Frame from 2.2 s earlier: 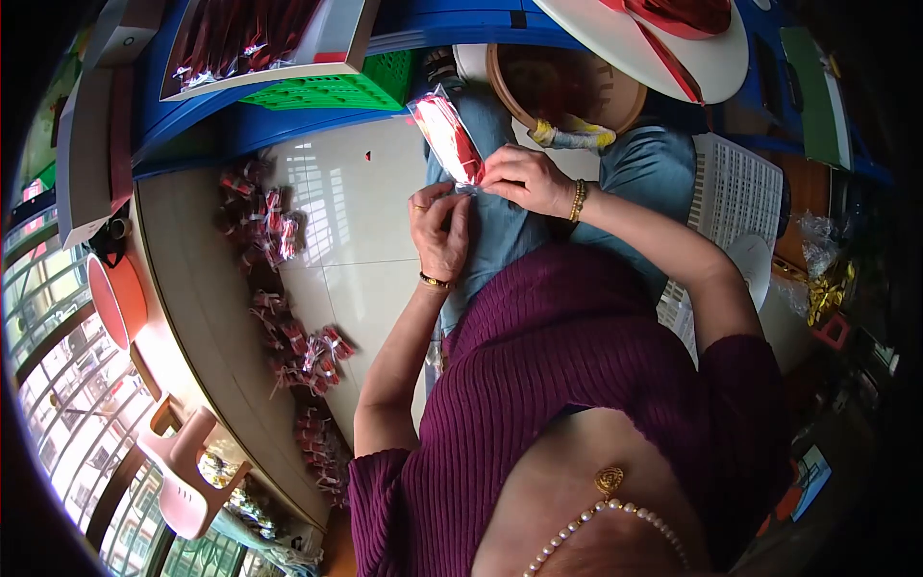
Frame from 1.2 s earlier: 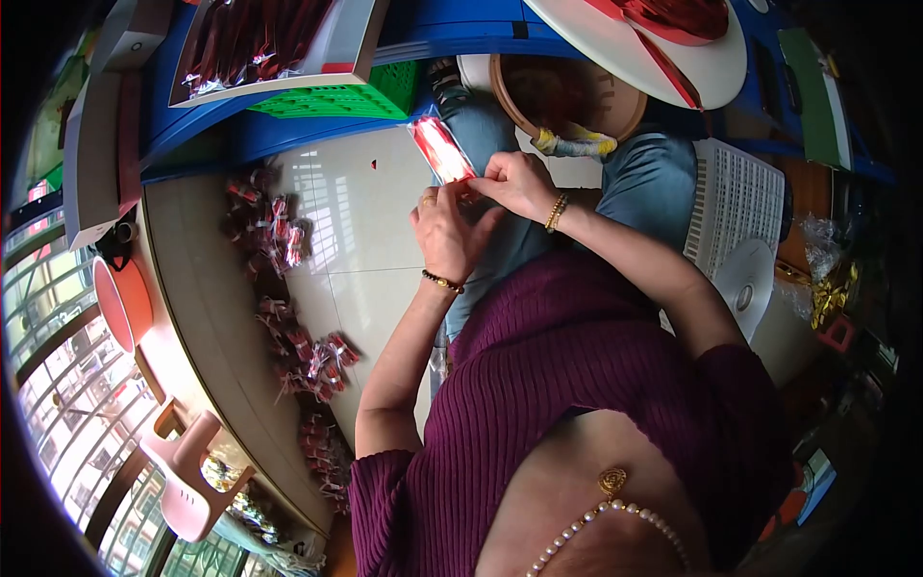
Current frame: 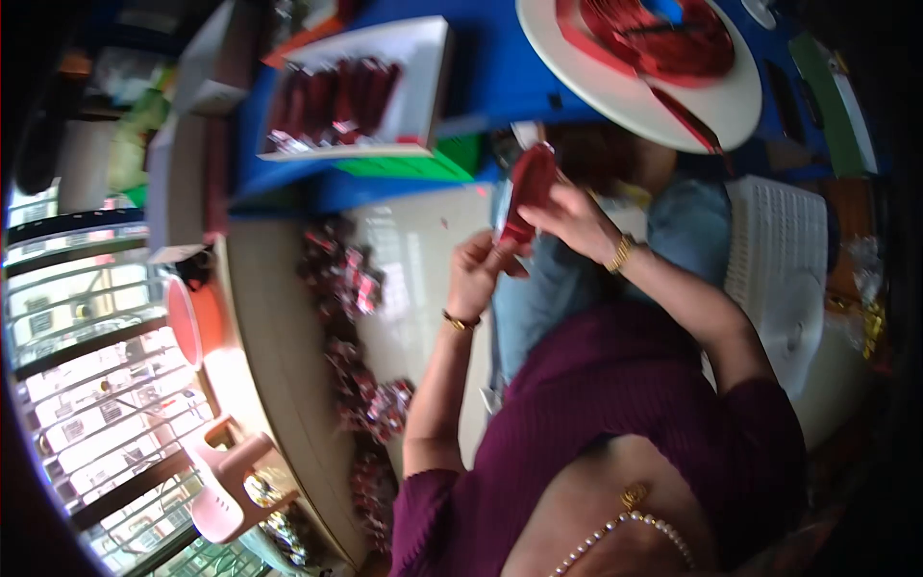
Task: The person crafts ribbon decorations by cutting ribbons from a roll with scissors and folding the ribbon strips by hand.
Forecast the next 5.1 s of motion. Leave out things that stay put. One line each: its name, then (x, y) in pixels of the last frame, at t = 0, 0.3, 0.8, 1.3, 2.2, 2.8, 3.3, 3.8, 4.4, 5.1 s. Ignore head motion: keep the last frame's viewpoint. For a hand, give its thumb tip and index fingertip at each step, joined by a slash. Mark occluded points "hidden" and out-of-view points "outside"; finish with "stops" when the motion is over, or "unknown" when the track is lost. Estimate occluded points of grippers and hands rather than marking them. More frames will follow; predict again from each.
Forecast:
red ribbon packet in clear wrapper: (528, 195) (347, 81) hidden hidden hidden hidden hidden hidden hidden hidden
red-handled scissors: (660, 27) (660, 27) (660, 27) (670, 32) (720, 107) (641, 30) (608, 8) (617, 4) (653, 28) (629, 178)
large roll of red ribbon: (656, 22) (656, 22) (656, 22) (656, 22) (651, 23) (672, 14) (674, 10) (667, 3) (656, 13) (655, 14)
white round turntable: (645, 50) (645, 50) (645, 50) (645, 50) (639, 49) (656, 42) (659, 38) (655, 34) (643, 46) (645, 43)
red ribbon strip: hidden hidden hidden hidden (576, 77) (353, 302) (536, 127) (552, 51) (521, 173) (492, 191)
left hand: (511, 240)/(518, 238) (337, 129)/(338, 138) (428, 92)/(427, 79) (626, 67)/(629, 51) (548, 29)/(535, 35) (321, 379)/(316, 382) (433, 186)/(418, 174) (583, 66)/(537, 37) (542, 181)/(533, 168) (499, 173)/(507, 175)
right hand: (526, 213)/(524, 211) (578, 192)/(574, 184) (714, 77)/(716, 65) (714, 30)/(694, 12) (728, 148)/(736, 136) (675, 69)/(686, 54) (648, 47)/(655, 21) (655, 39)/(662, 16) (684, 58)/(684, 35) (650, 196)/(649, 199)

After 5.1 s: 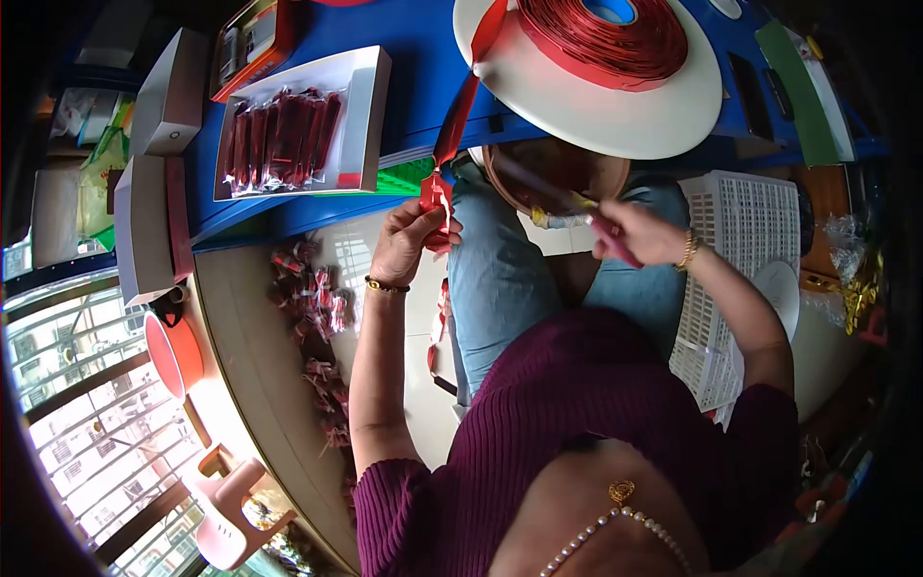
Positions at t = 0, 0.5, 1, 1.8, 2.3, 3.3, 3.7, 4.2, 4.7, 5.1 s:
red-handled scissors: (574, 203) (517, 231) (613, 3) stops
red ribbon strip: (437, 224) (449, 231) (414, 225) (376, 238) (422, 244) (293, 268) (370, 220) (400, 210) (313, 238) (294, 260)
left hand: (438, 211)/(447, 211) (453, 214)/(461, 215) (408, 204)/(419, 203) (327, 207)/(350, 195) (420, 341)/(436, 201) (137, 188)/(155, 195) (296, 163)/(371, 162) (427, 216)/(439, 236) (242, 204)/(274, 218) (187, 206)/(201, 210)
right hand: (598, 221)/(598, 222) (529, 256)/(542, 248) (635, 33)/(639, 19) (412, 309)/(414, 304) (434, 264)/(433, 254) (402, 339)/(406, 328) (358, 259)/(363, 239) (372, 206)/(375, 189) (399, 321)/(398, 278) (394, 327)/(397, 312)

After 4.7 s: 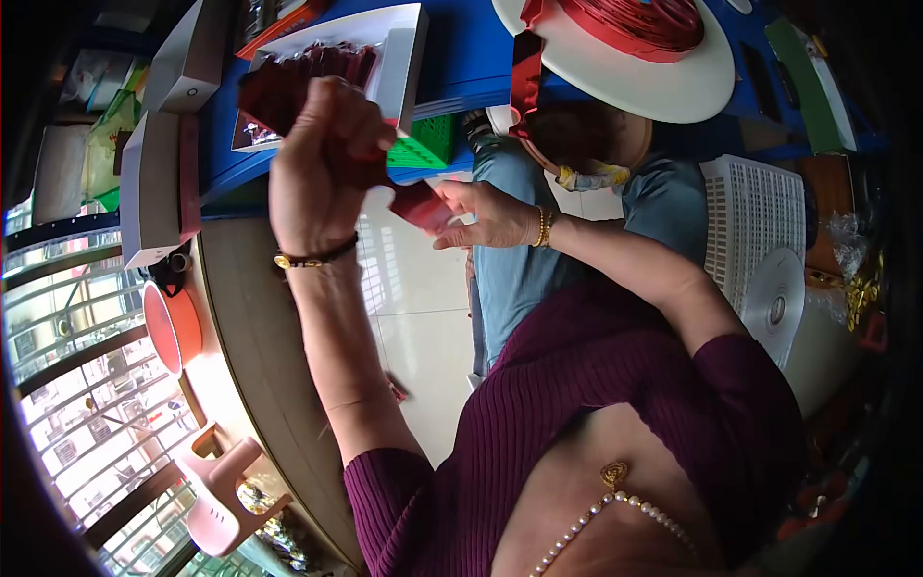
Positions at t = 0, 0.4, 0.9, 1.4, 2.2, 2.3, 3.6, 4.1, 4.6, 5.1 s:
red ribbon strip: (353, 159) (326, 180) (411, 139) (391, 150) (325, 188) (343, 176) (432, 168) (349, 163) (328, 190) (366, 142)
left hand: (304, 84)/(341, 96) (220, 116)/(238, 116) (337, 113)/(405, 77) (378, 108)/(410, 126) (227, 123)/(250, 128) (261, 110)/(295, 121) (451, 143)/(463, 167) (311, 115)/(346, 130) (221, 133)/(235, 148) (324, 110)/(374, 109)
right hand: (437, 252)/(436, 212) (443, 244)/(446, 229) (389, 97)/(393, 89) (436, 176)/(413, 95) (432, 248)/(436, 230) (411, 222)/(413, 197) (404, 118)/(414, 109) (432, 240)/(418, 188) (441, 244)/(447, 237) (382, 156)/(382, 143)

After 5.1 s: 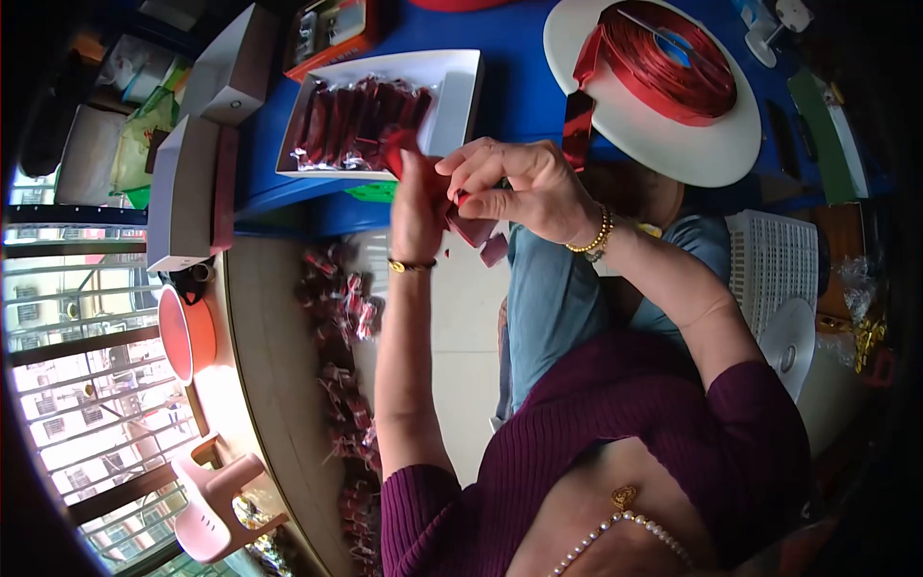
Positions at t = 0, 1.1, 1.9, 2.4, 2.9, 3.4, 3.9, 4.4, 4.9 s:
red ribbon strip: (440, 195) (483, 228) (419, 247) (493, 229) (531, 247) (533, 252) (534, 244) (538, 252) (557, 256)
left hand: (392, 153)/(441, 158) (489, 204)/(504, 223) (356, 208)/(370, 224) (477, 203)/(504, 221) (558, 255)/(570, 252) (545, 244)/(561, 262) (553, 242)/(560, 263) (550, 241)/(554, 267) (565, 253)/(570, 265)
right hand: (466, 217)/(466, 203) (466, 190)/(461, 163) (543, 290)/(528, 264) (584, 208)/(552, 209) (508, 185)/(500, 193) (509, 201)/(495, 192) (517, 184)/(507, 180) (539, 234)/(521, 210) (542, 228)/(532, 204)

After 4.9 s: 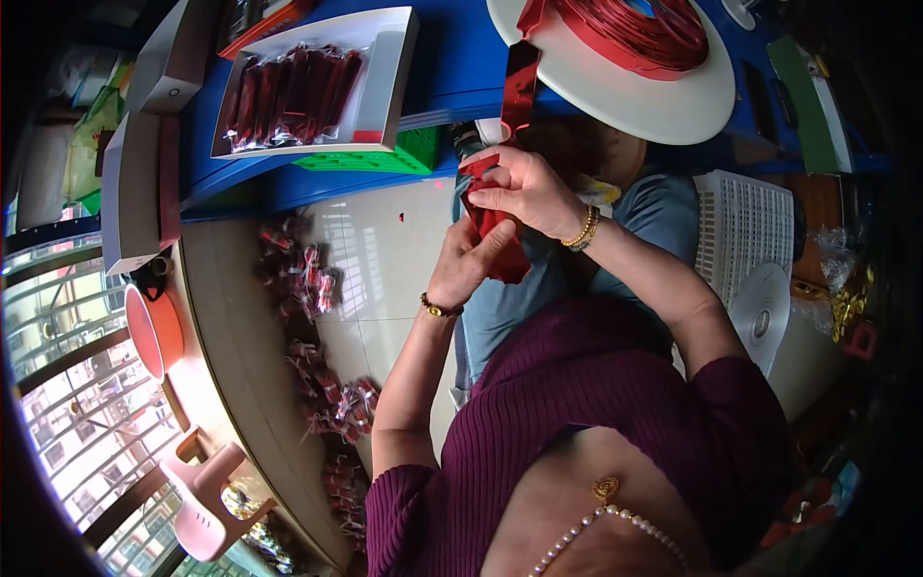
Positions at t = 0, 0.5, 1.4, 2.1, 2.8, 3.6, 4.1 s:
red ribbon strip: (493, 224) (498, 237) (489, 233) (480, 225) (483, 259) (490, 257) (504, 255)
left hand: (503, 219)/(510, 232) (503, 221)/(516, 233) (498, 219)/(506, 229) (503, 226)/(492, 218) (481, 223)/(491, 237) (493, 255)/(473, 204) (506, 232)/(521, 236)
right hand: (473, 193)/(462, 167) (492, 199)/(473, 191) (495, 205)/(489, 191) (489, 206)/(486, 203) (484, 219)/(462, 212) (485, 218)/(492, 212) (512, 226)/(509, 191)

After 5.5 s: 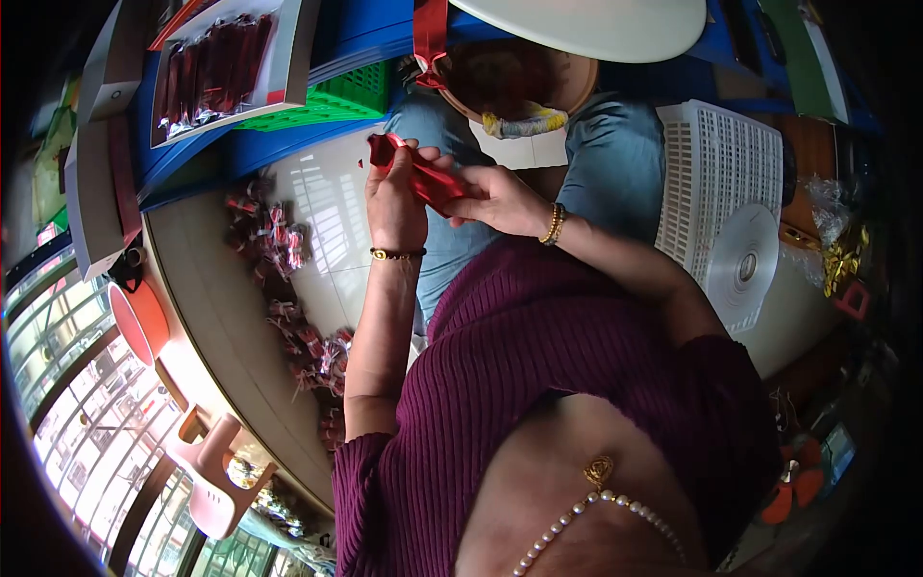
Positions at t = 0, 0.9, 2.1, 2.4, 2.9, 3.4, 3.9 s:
red ribbon strip: (423, 176) (415, 157) (395, 101) (413, 102) (438, 92) (361, 66) (362, 62)
small clear plastic bag: hidden hidden hidden hidden (251, 82) (280, 49) (292, 41)
left hand: (402, 150)/(414, 144) (380, 133)/(393, 109) (258, 61)/(254, 62) (276, 57)/(267, 60) (230, 49)/(236, 49) (250, 52)/(263, 56) (303, 55)/(307, 50)
right hand: (445, 214)/(438, 187) (439, 166)/(442, 173) (419, 130)/(427, 121) (435, 132)/(441, 123) (456, 122)/(466, 115) (402, 91)/(412, 80) (392, 88)/(403, 82)

